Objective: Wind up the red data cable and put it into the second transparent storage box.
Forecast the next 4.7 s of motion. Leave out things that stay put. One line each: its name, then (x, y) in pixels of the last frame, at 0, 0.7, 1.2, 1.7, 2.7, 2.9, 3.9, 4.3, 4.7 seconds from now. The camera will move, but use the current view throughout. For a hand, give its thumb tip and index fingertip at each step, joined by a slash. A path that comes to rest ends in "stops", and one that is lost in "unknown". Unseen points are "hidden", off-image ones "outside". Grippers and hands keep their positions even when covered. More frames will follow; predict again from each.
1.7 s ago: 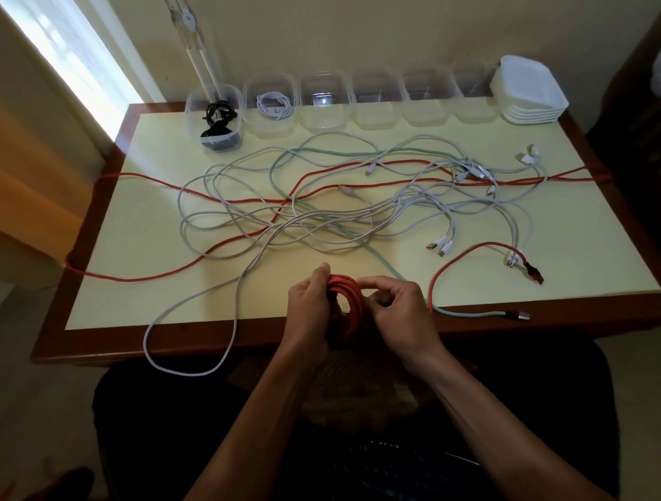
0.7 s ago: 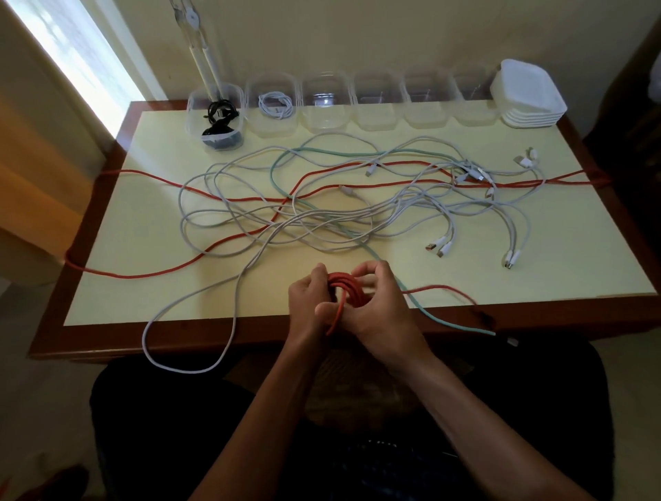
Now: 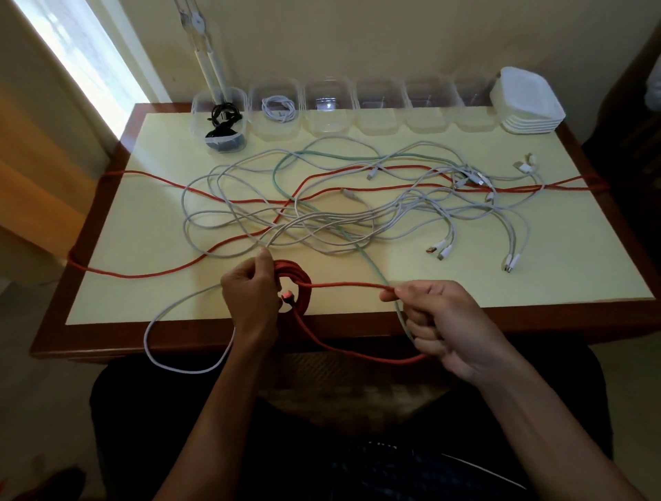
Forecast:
red data cable: (293, 289) (297, 300) (318, 291) (344, 300) (337, 297) (339, 296) (331, 286) (304, 278) (291, 271)
left hand: (262, 247)/(280, 278) (270, 256)/(283, 288) (301, 243)/(304, 269) (313, 264)/(337, 288) (306, 267)/(323, 294) (304, 264)/(322, 294) (289, 244)/(307, 271) (266, 234)/(283, 264) (252, 231)/(274, 251)
right hand: (394, 291)/(382, 298) (318, 323)/(317, 320) (352, 287)/(343, 286) (362, 283)/(358, 277) (326, 316)/(335, 270) (328, 314)/(333, 276) (361, 297)/(371, 317) (359, 320)/(351, 339) (355, 324)/(347, 298)

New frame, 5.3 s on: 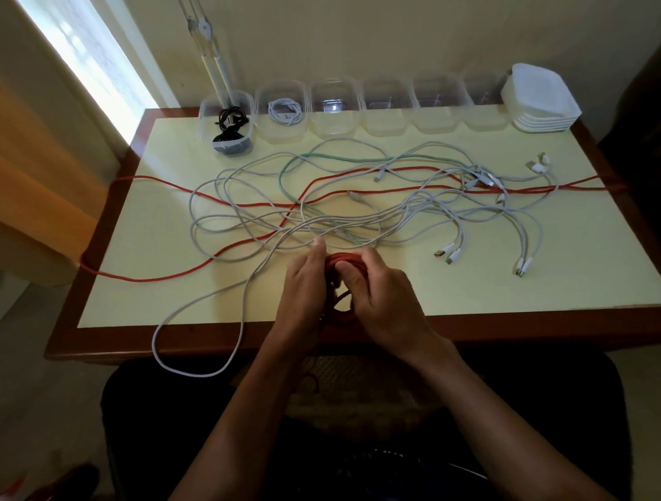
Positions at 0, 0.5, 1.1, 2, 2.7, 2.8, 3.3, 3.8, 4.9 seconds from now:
red data cable: (342, 281) (383, 266) (377, 280) (339, 310) (343, 314) (349, 314) (339, 306) (332, 300) (364, 309)
left hand: (318, 236)/(343, 265) (361, 285)/(369, 304) (341, 297)/(357, 300) (344, 313)/(320, 285) (342, 308)/(336, 291) (344, 298)/(336, 281) (324, 279)/(325, 280) (314, 274)/(322, 280) (354, 277)/(366, 287)
right hand: (340, 260)/(342, 252) (410, 241)/(387, 253) (398, 269)/(389, 268) (350, 318)/(352, 309) (356, 304)/(358, 328) (362, 302)/(358, 316) (366, 298)/(362, 312) (363, 298)/(357, 302) (361, 303)/(368, 285)

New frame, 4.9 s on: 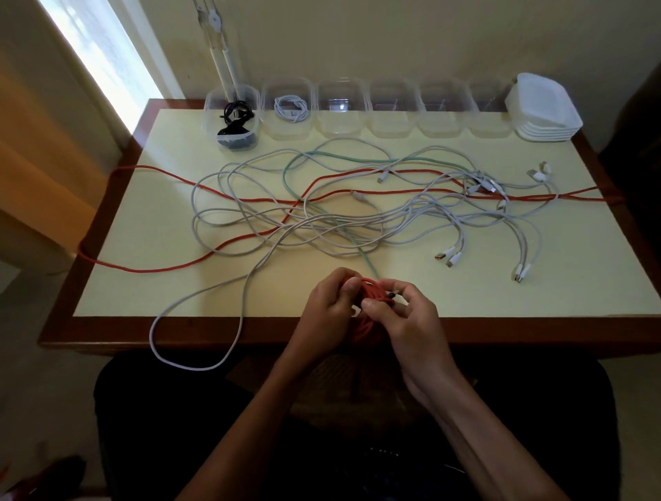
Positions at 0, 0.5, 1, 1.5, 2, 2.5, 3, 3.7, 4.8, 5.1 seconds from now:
red data cable: (366, 308) (385, 294) (395, 282) (387, 272) (373, 281) (353, 305) (348, 300) (349, 315) (313, 179) (297, 125)
left hand: (357, 276)/(368, 286) (365, 303)/(369, 296) (366, 303)/(361, 295) (319, 261)/(325, 259) (346, 311)/(365, 300) (328, 281)/(363, 293) (331, 269)/(341, 272) (335, 271)/(338, 283) (248, 174)/(245, 174) (254, 185)/(247, 174)
right hand: (362, 302)/(370, 284) (389, 283)/(390, 265) (395, 278)/(410, 262) (387, 272)/(407, 251) (392, 272)/(383, 265) (359, 301)/(366, 310) (339, 294)/(350, 292) (361, 282)/(351, 285) (325, 173)/(324, 159) (309, 110)/(298, 94)

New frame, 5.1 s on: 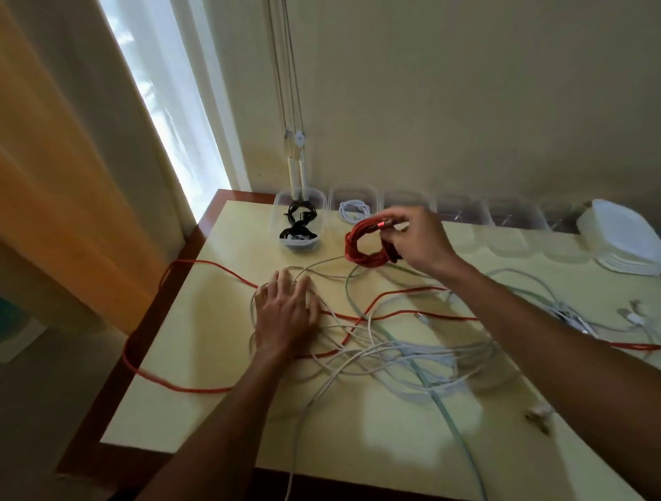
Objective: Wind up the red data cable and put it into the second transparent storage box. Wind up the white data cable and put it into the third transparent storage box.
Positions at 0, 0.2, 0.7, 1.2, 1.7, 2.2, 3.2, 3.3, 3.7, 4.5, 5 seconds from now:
red data cable: (370, 243) (362, 204) (351, 216) stops
white data cable: (336, 373) (336, 373) (336, 373) (336, 373) (336, 373) (340, 369) (347, 343) (355, 336) (359, 315) (385, 375) outside
mint green data cable: (393, 341) (393, 341) (393, 341) (393, 341) (393, 341) (397, 348) (407, 356) stops
left hand: (315, 297)/(305, 278) (314, 296)/(303, 280) (312, 296)/(301, 280) (310, 294)/(301, 278) (299, 303)/(302, 297) (327, 497)/(315, 457) (321, 418)/(328, 392) (334, 393)/(341, 369) (342, 329)/(343, 317) (347, 397)/(363, 393) outside
right hand: (385, 231)/(375, 215) (376, 192)/(365, 180) (361, 208)/(341, 200) (392, 228)/(382, 205) outside outside (534, 450)/(531, 423) (518, 459)/(507, 439) (501, 463)/(487, 446) (631, 300)/(619, 298) (572, 491)/outside

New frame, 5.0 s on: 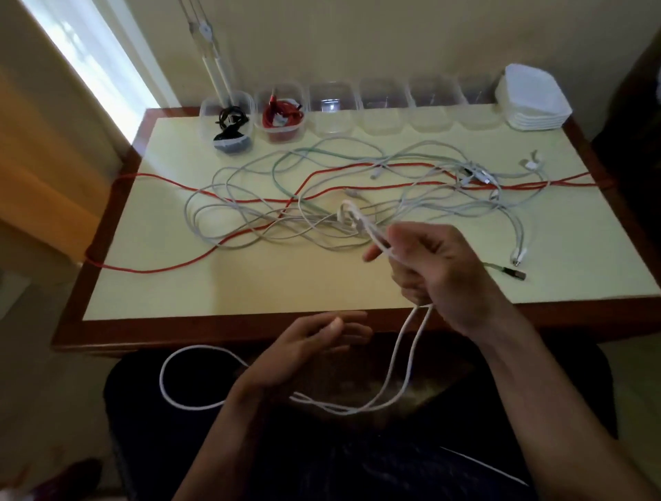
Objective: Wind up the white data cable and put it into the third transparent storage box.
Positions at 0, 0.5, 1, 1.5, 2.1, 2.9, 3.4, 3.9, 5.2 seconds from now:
white data cable: (351, 398) (334, 405) (324, 380) (325, 371) (338, 321) (313, 326) (295, 329) (322, 322) (317, 314)
left hand: (349, 322)/(365, 316) (333, 295)/(345, 307) (223, 271)/(234, 256) (243, 244)/(243, 241) (354, 333)/(339, 308) (254, 270)/(273, 275) (264, 261)/(285, 265) (312, 291)/(296, 275) (280, 241)/(284, 221)
right hand: (388, 223)/(368, 258) (366, 292)/(358, 309) (441, 265)/(456, 245) (366, 361)/(361, 338) (359, 320)/(354, 307) (410, 315)/(388, 264) (318, 307)/(316, 299) (341, 296)/(333, 294) (326, 338)/(306, 347)

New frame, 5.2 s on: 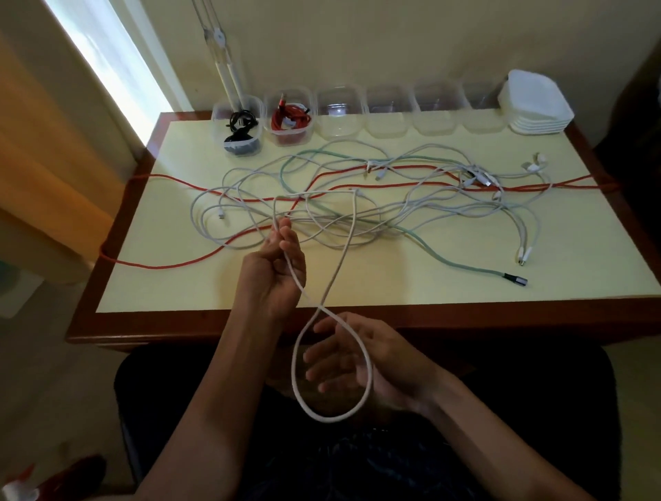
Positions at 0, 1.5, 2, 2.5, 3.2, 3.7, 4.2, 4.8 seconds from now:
white data cable: (322, 308) (315, 279) (308, 321) (340, 366) (335, 369) (341, 362) (355, 358) (312, 325)
left hand: (288, 236)/(292, 217) (239, 110)/(267, 129) (305, 189)/(316, 195) (336, 273)/(331, 251) (325, 268)/(330, 271) (328, 288)/(341, 298) (370, 289)/(397, 302) (241, 252)/(256, 249)
right hand: (331, 328)/(311, 337) (367, 329)/(369, 333) (370, 304)/(380, 318) (377, 240)/(363, 257) (355, 287)/(352, 308) (356, 293)/(349, 306) (372, 261)/(371, 278) (346, 329)/(344, 348)

